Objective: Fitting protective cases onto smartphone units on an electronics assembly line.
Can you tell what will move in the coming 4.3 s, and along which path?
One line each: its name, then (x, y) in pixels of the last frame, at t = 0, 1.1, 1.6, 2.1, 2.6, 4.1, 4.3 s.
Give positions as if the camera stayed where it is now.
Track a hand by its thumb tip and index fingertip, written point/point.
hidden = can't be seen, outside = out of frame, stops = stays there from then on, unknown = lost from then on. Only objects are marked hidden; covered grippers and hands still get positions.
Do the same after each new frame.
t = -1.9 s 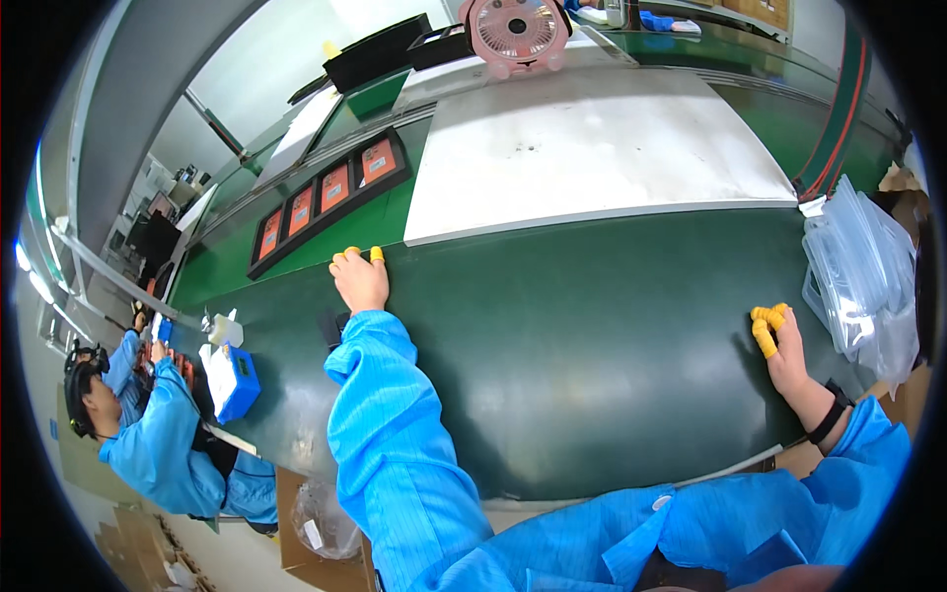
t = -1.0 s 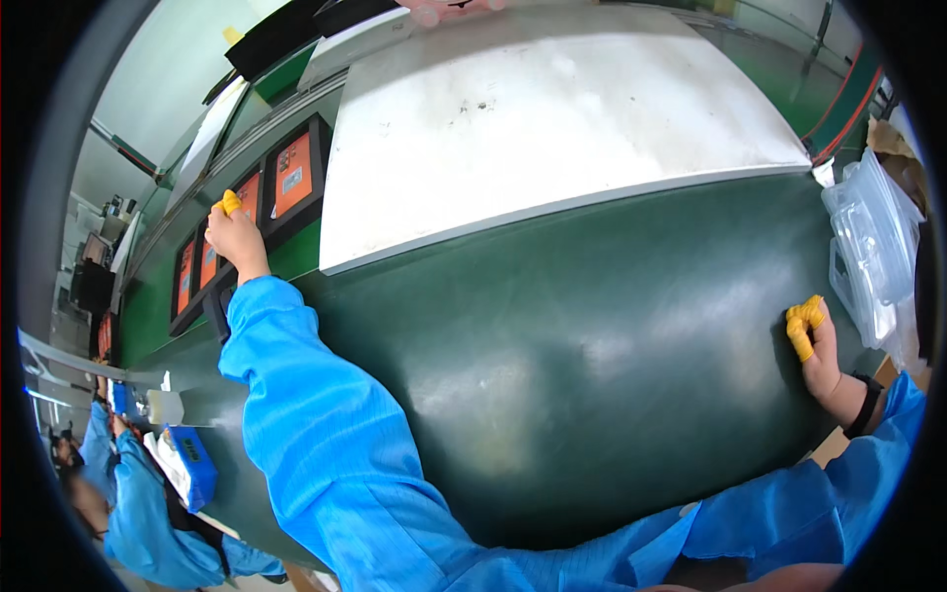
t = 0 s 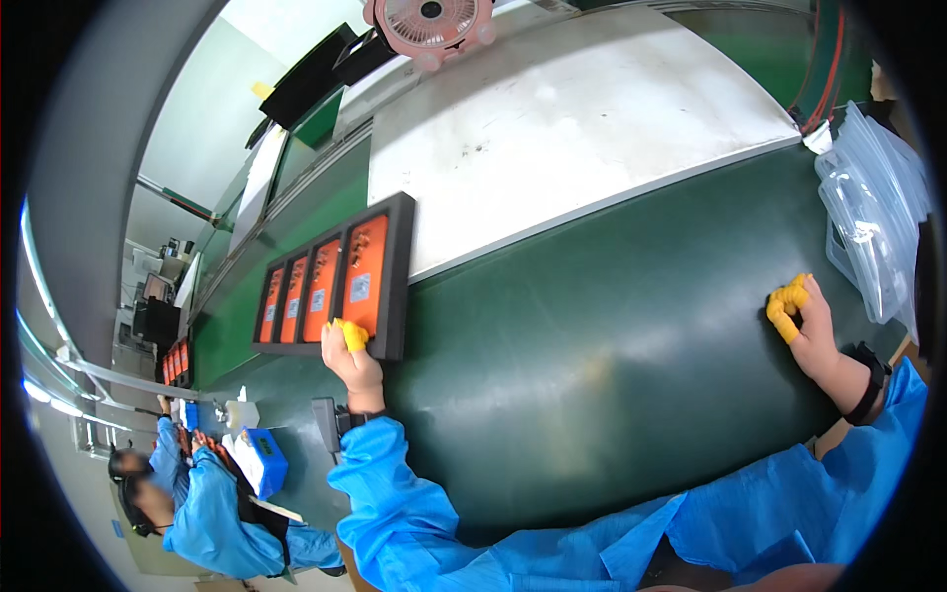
black foam tray: (334, 284) (444, 397) (452, 400) stops
orange smartphone: (364, 275) (524, 372) (527, 385) stops
orange smartphone: (321, 290) (434, 411) stops
orange smartphone: (293, 299) (381, 436) stops
orange smartphone: (271, 305) (335, 461) stops
plastic bag of clear cases: (874, 210) (891, 211) (910, 228) (892, 218) (893, 223) (889, 211) (874, 199)
left hand: (346, 325)/(353, 328) (577, 416)/(556, 432) (618, 446)/(598, 455) (650, 442)/(630, 447) (664, 438)/(646, 443) (639, 448)/(622, 454) (645, 444)/(628, 450)
right hand: (775, 312)/(781, 308) (895, 199)/(901, 184) unknown

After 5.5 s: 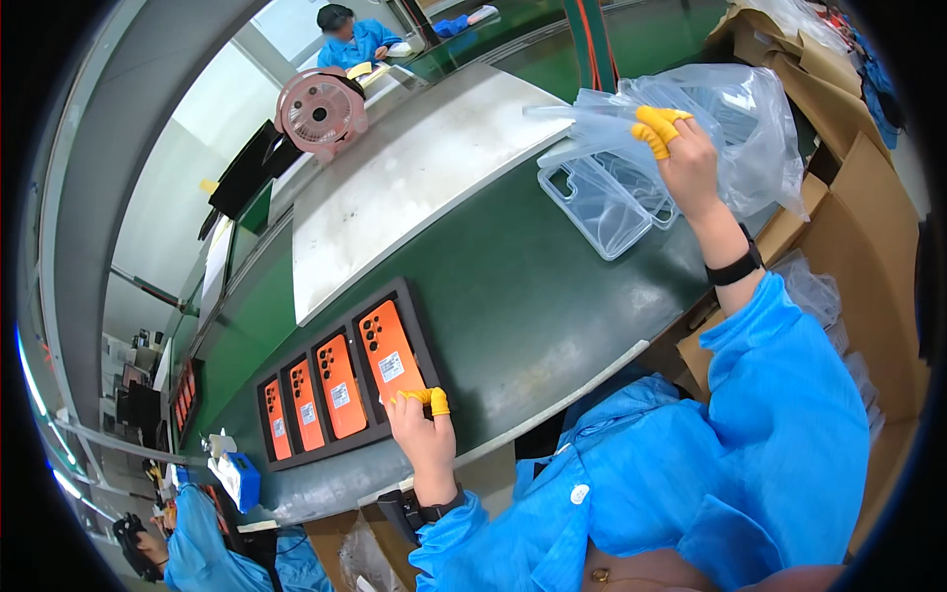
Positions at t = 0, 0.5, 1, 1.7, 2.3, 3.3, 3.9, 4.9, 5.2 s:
orange smartphone: (389, 355) (389, 355) (389, 355) (389, 355) (389, 355) (390, 350) (387, 342) (560, 325) (558, 332)
clear phone case: hidden (496, 135) (538, 340) (533, 328) (533, 328) (518, 325) (562, 328) stops
left hand: (435, 394)/(426, 401) (444, 401)/(414, 391) (455, 404)/(421, 395) (502, 385)/(490, 377) (505, 380)/(493, 373) (419, 389)/(381, 388) (373, 367)/(376, 359) (537, 378)/(500, 324) (546, 395)/(481, 329)
right hand: (644, 134)/(645, 115) (631, 163)/(624, 149) (556, 315)/(552, 288) (572, 251)/(569, 233) (656, 141)/(651, 119) (559, 360)/(554, 332) (602, 347)/(607, 329) (583, 349)/(570, 294) (577, 374)/(541, 284)

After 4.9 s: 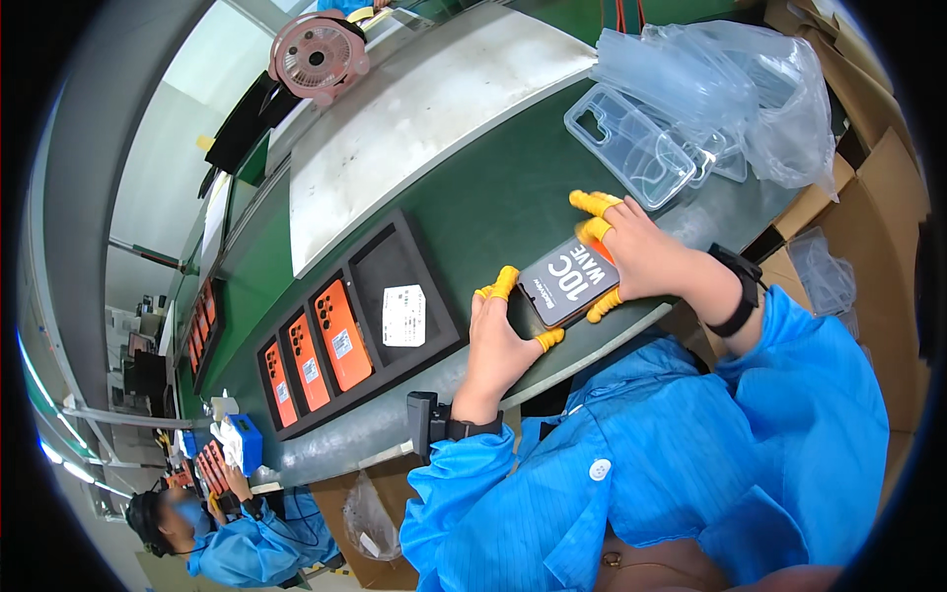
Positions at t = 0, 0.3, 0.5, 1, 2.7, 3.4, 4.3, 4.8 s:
orange smartphone: (579, 277) (577, 284) (565, 287) (561, 293) (545, 246) (464, 257) (397, 287) (397, 287)
clear phone case: (576, 278) (576, 284) (565, 287) (561, 293) (545, 246) (464, 257) (397, 287) (397, 287)
white paper label: (404, 315) (404, 315) (404, 315) (404, 315) (387, 259) (393, 258) hidden hidden
left hand: (551, 332)/(513, 272) (561, 353)/(492, 277) (564, 349)/(514, 294) (520, 334)/(509, 308) (410, 289)/(395, 270) (428, 300)/(424, 279) (364, 358)/(345, 372) (355, 354)/(335, 361)
right hand: (602, 304)/(591, 243) (595, 331)/(560, 231) (571, 324)/(558, 225) (584, 310)/(586, 251) (570, 274)/(571, 260) (526, 295)/(522, 246) (661, 161)/(663, 120) (650, 173)/(666, 131)

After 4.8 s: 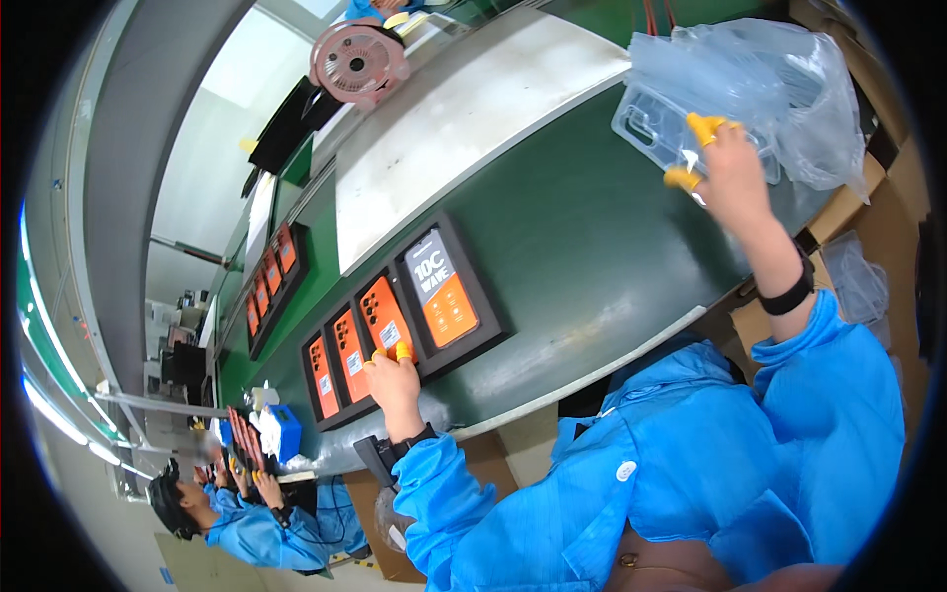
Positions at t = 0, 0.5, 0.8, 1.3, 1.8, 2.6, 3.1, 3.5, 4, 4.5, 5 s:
orange smartphone: (385, 318) (384, 327) (385, 324) (382, 325) (366, 329) (614, 320) (598, 327) (584, 316) (588, 322) (583, 327) (552, 300)
clear phone case: (666, 136) (656, 154) (654, 153) (638, 106) (608, 308) (606, 299) (598, 321) (586, 311) (594, 316) (586, 322) (559, 295)
left hand: (400, 348)/(380, 354) (373, 344)/(375, 341) (371, 336)/(376, 329) (371, 340)/(375, 330) (355, 347)/(359, 333) (604, 382)/(548, 327) (591, 388)/(497, 319) (587, 362)/(539, 316) (566, 354)/(548, 330) (525, 347)/(495, 310) (565, 377)/(520, 309)
right hand: (691, 176)/(704, 134) (677, 182)/(685, 120) (674, 198)/(682, 134) (657, 152)/(673, 84) (640, 337)/(615, 306) (643, 329)/(618, 319) (626, 358)/(594, 271) (611, 333)/(601, 244) (607, 335)/(601, 270) (601, 340)/(623, 303) (563, 337)/(569, 293)

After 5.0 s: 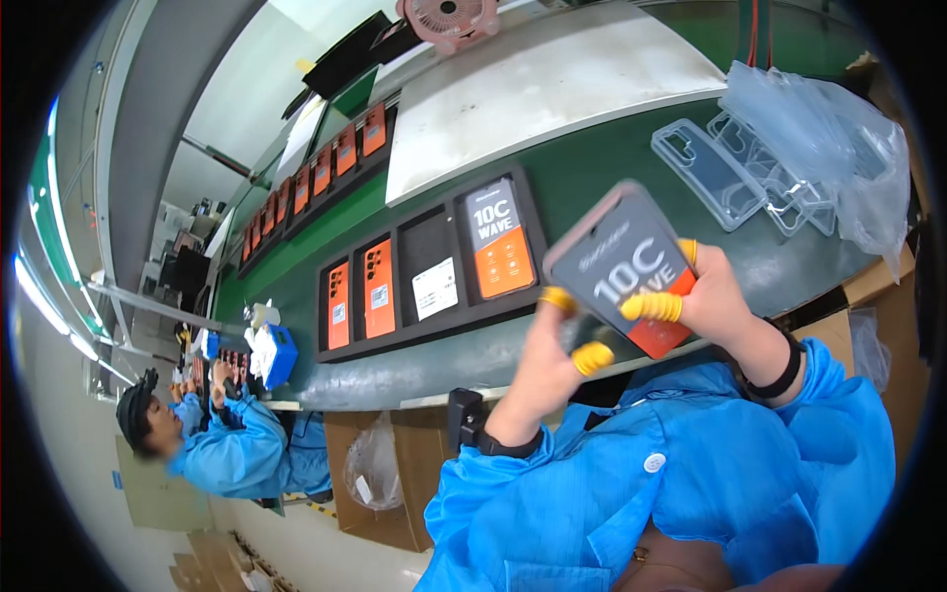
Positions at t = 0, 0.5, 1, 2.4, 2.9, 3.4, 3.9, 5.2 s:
orange smartphone: (627, 271) (558, 245) (625, 201) (451, 260) (421, 250) (431, 267) stops
orange smartphone: (379, 289) (379, 289) (379, 289) (379, 289) (379, 289) (379, 289) (383, 285) (635, 238)
clear phone case: (627, 271) (558, 245) (625, 201) (451, 260) (421, 250) (431, 267) stops
clear phone case: (709, 173) (709, 173) (709, 173) (709, 173) (697, 160) (693, 163) (714, 151) (709, 288)
white paper label: (434, 289) (434, 289) (442, 283) (424, 231) hidden hidden hidden hidden
left hand: (619, 353)/(584, 276) (585, 333)/(582, 312) (436, 291)/(428, 271) (438, 292)/(431, 239) (399, 265)/(389, 252) (390, 279)/(379, 283) (377, 308)/(359, 313) (621, 308)/(607, 280)
right hand: (631, 311)/(639, 271) (543, 288)/(549, 246) (606, 221)/(614, 197) (510, 233)/(516, 219) (692, 175)/(699, 145) (706, 191)/(722, 163) (740, 169)/(737, 145) (644, 247)/(639, 243)

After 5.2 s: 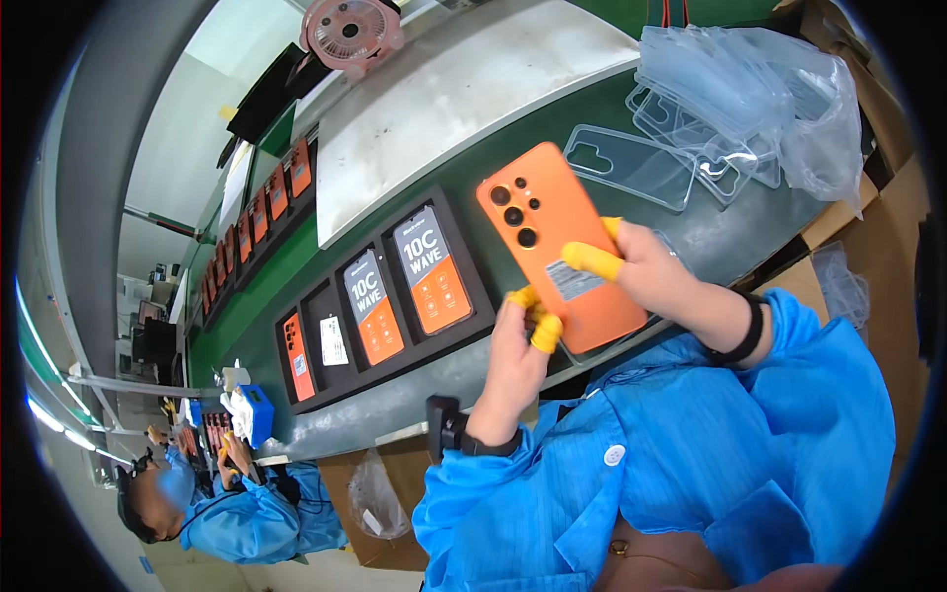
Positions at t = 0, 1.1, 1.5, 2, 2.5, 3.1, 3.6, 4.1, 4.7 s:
orange smartphone: (561, 247) (593, 297) (600, 286) (593, 299) (552, 292) (610, 246) (484, 288) (325, 333) (337, 335)
clear phone case: (651, 281) (589, 294) (597, 283) (594, 297) (554, 291) (611, 245) (486, 287) (325, 333) (337, 335)
clear phone case: (629, 166) (629, 166) (629, 166) (629, 166) (629, 166) (629, 166) (629, 166) (630, 163) (591, 284)
white paper label: (333, 340) (333, 340) (333, 340) (333, 340) (333, 340) (325, 324) (307, 320) (307, 320) hidden
left hand: (562, 317)/(544, 288) (564, 384)/(467, 316) (592, 347)/(552, 304) (556, 335)/(538, 318) (595, 376)/(589, 338) (338, 348)/(334, 330) (483, 368)/(475, 326) (318, 350)/(322, 346) (298, 368)/(294, 383)
right hand: (572, 253)/(570, 247) (619, 321)/(609, 225) (617, 308)/(628, 215) (603, 318)/(608, 263) (544, 342)/(537, 290) (575, 279)/(583, 235) (461, 314)/(465, 282) (657, 191)/(660, 161) (603, 241)/(602, 215)

